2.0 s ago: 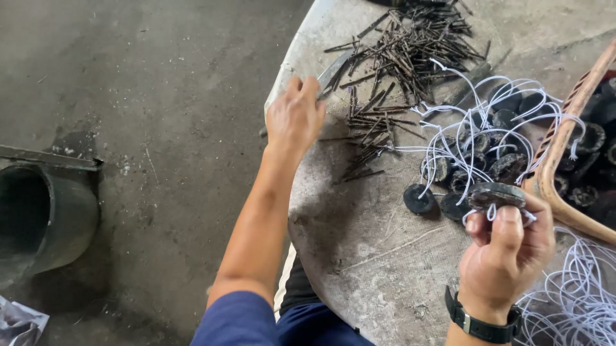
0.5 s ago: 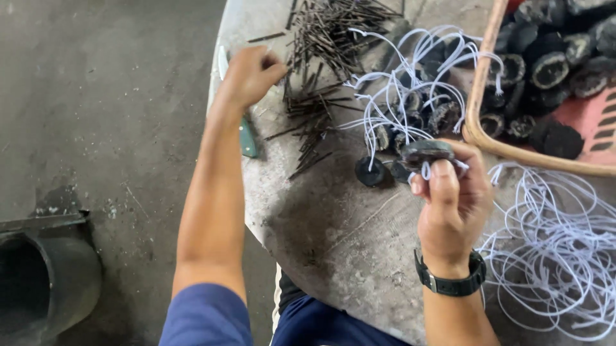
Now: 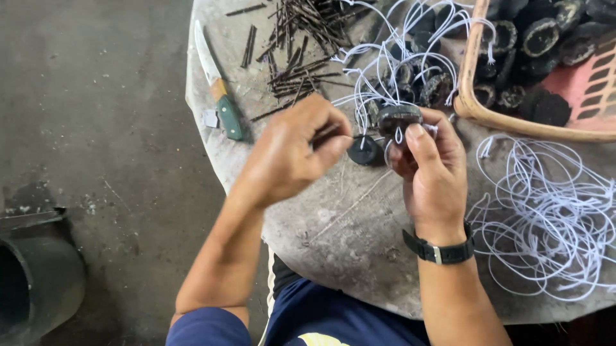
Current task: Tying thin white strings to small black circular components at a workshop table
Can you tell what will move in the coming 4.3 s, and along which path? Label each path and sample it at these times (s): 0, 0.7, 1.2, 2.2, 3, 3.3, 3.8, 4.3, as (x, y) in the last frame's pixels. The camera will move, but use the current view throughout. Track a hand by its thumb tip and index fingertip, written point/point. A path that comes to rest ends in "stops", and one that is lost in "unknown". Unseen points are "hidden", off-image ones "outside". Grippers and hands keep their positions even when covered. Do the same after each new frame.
black rubber disc: (399, 118) (400, 113) (382, 120) (363, 144) (374, 120) stops
white string loop: (414, 133) (415, 131) (404, 131) (426, 140) (397, 97) (397, 97) hidden hidden
dark-handled awl: (325, 135) (355, 148) (339, 137) (329, 189) (326, 105) (322, 142) (323, 156) (315, 152)
short dark stick: hidden (385, 138) (379, 135) (365, 146) hidden hidden hidden hidden
left hand: (343, 141)/(339, 140) (375, 143)/(373, 143) (373, 133)/(358, 112) (347, 146)/(352, 151) (347, 104)/(349, 93) (335, 124)/(336, 122) (349, 145)/(342, 142) (339, 151)/(333, 137)
right hand: (413, 128)/(410, 122) (415, 129)/(412, 120) (401, 130)/(388, 113) (454, 109)/(436, 81) (512, 114)/(499, 100) (494, 112)/(481, 104) (580, 46)/(574, 47) (540, 44)/(545, 37)

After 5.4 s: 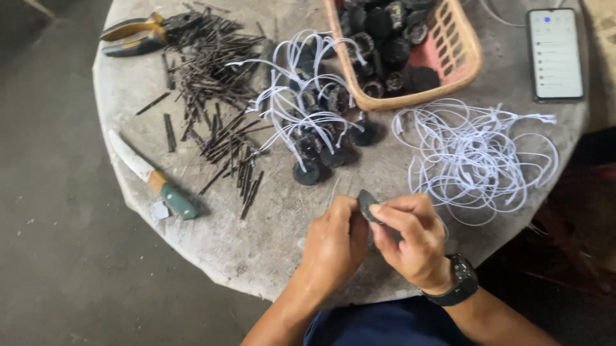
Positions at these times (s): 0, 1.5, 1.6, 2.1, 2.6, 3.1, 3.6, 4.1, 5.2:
black rubber disc: (370, 206) (362, 207) (363, 208) (368, 213) (374, 241) (346, 232) (303, 223) (351, 227) (384, 219)
white string loop: hidden hidden hidden (504, 204) (393, 206) (364, 185) (328, 187) (365, 196) (440, 186)
left hand: (360, 216)/(354, 215) (356, 210)/(361, 212) (356, 212)/(361, 215) (360, 219)/(363, 217) (375, 234)/(363, 229) (351, 239)/(347, 222) (325, 214)/(309, 212) (356, 230)/(353, 215) (372, 225)/(379, 224)
right hand: (374, 221)/(376, 210) (494, 204)/(485, 184) (480, 206)/(479, 180) (549, 201)/(542, 186) (425, 210)/(432, 208) (458, 189)/(448, 185) (452, 153)/(450, 148) (375, 215)/(358, 197) (468, 154)/(448, 164)

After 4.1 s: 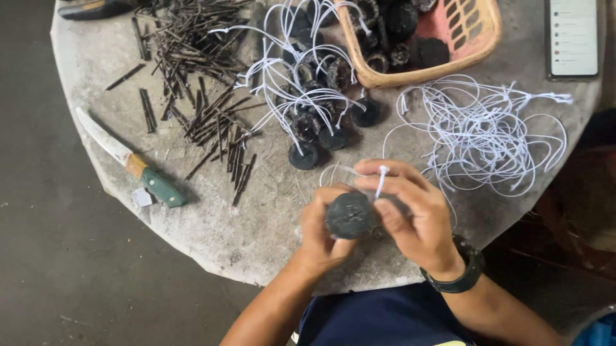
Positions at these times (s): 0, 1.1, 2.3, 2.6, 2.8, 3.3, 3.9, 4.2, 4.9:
dark-handled awl: hidden (360, 218) (360, 220) (358, 216) hidden hidden hidden (330, 237) hidden
black rubber disc: (349, 215) (386, 208) (387, 213) (384, 209) (370, 203) (381, 206) (393, 200) (378, 120) (322, 131)
white string loop: (366, 183) (450, 174) (478, 200) (468, 196) (446, 187) (423, 194) (412, 206) (403, 111) (345, 125)
left hand: (355, 219)/(352, 202) (373, 214)/(380, 212) (375, 217)/(385, 215) (374, 214)/(376, 225) (359, 215)/(376, 208) (374, 213)/(389, 228) (401, 244)/(416, 250) (354, 243)/(358, 234) (217, 165)/(193, 154)
right hand: (379, 205)/(359, 184) (486, 137)/(461, 149) (520, 210)/(498, 212) (523, 186)/(492, 194) (525, 143)/(517, 152) (428, 231)/(443, 189) (402, 198)/(402, 184) (393, 108)/(387, 113) (333, 122)/(330, 122)

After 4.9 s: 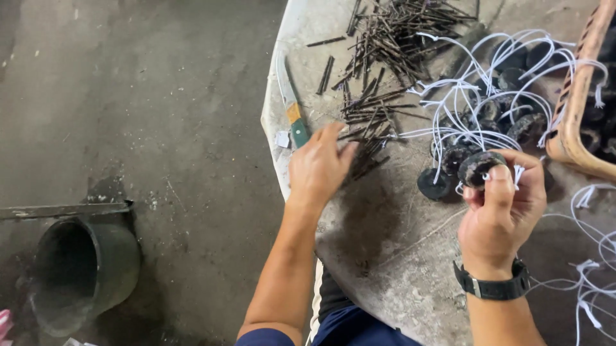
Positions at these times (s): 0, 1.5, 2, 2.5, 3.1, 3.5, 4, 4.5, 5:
dark-handled awl: hidden hidden hidden (281, 117) (297, 102) (329, 122) (402, 167) stops
black rubber disc: (481, 169) (495, 178) (497, 179) (500, 175) (486, 178) (483, 172) (461, 156) (451, 162) (448, 162)
white string loop: (512, 177) (538, 184) (548, 188) (557, 185) (536, 189) (550, 184) (520, 175) (517, 177) (510, 174)
short dark stick: hidden hidden hidden hidden hidden (356, 69) (391, 107) (444, 164) (443, 167)
left hand: (355, 143)/(340, 124) (341, 122)/(353, 112) (327, 88)/(324, 90) (318, 91)/(329, 102) (337, 76)/(347, 86) (349, 81)/(349, 85) (431, 166)/(442, 151) (433, 161)/(442, 136) (435, 164)/(445, 135)
right hand: (500, 167)/(495, 166) (515, 177)/(510, 172) (517, 176)/(510, 173) (521, 172)/(514, 169) (505, 175)/(498, 169) (499, 170)/(490, 165) (463, 171)/(477, 136) (453, 169)/(458, 136) (452, 168)/(453, 138)

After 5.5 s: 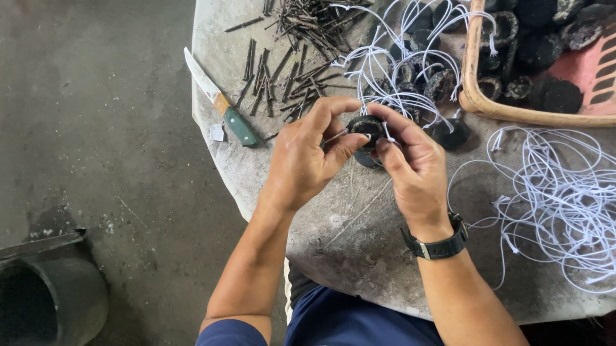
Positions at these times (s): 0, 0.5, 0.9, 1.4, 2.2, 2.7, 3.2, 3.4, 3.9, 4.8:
dark-handled awl: (329, 140) (332, 141) (323, 148) (176, 155) (323, 195) (313, 167) (382, 88) (371, 92) (366, 107) hidden
black rubber disc: (367, 132) (380, 136) (367, 145) (372, 135) (353, 151) (313, 107) (398, 91) stops
white string loop: (388, 134) (401, 133) (385, 145) (395, 134) (403, 152) (401, 124) (418, 99) (431, 103) stops
short dark stick: (367, 137) (367, 136) (358, 146) (372, 137) (347, 152) (314, 106) hidden hidden hidden hidden
left hand: (363, 138)/(357, 104) (360, 132)/(358, 135) (349, 146)/(349, 150) (119, 117)/(91, 79) (328, 147)/(341, 148) (295, 102)/(312, 112) (405, 96)/(394, 78) (400, 84)/(385, 71) (398, 98)/(376, 91) (402, 129)/(407, 136)
right hand: (375, 140)/(370, 110) (386, 135)/(383, 116) (375, 142)/(375, 121) (384, 137)/(385, 115) (435, 114)/(411, 98) (463, 111)/(439, 82) (366, 166)/(354, 152) (429, 158)/(494, 139) (613, 57)/(601, 51) (533, 226)/(548, 212)

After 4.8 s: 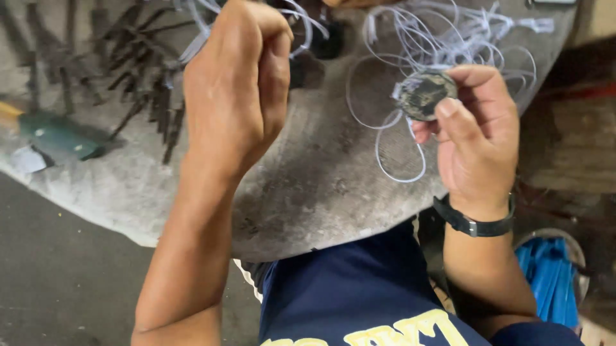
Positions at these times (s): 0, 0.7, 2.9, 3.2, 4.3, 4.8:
dark-handled awl: hidden (382, 135) hidden hidden hidden (349, 110)
black rubber disc: (426, 94) (402, 119) hidden hidden hidden hidden
black rubber disc: hidden hidden hidden hidden (350, 62) (361, 94)
left hand: (271, 42)/(281, 49) (363, 147)/(368, 146) (251, 12)/(255, 17) (248, 12)/(251, 15) (323, 85)/(318, 91) (354, 122)/(342, 109)
right hand: (444, 100)/(449, 81) (408, 137)/(437, 126) unknown

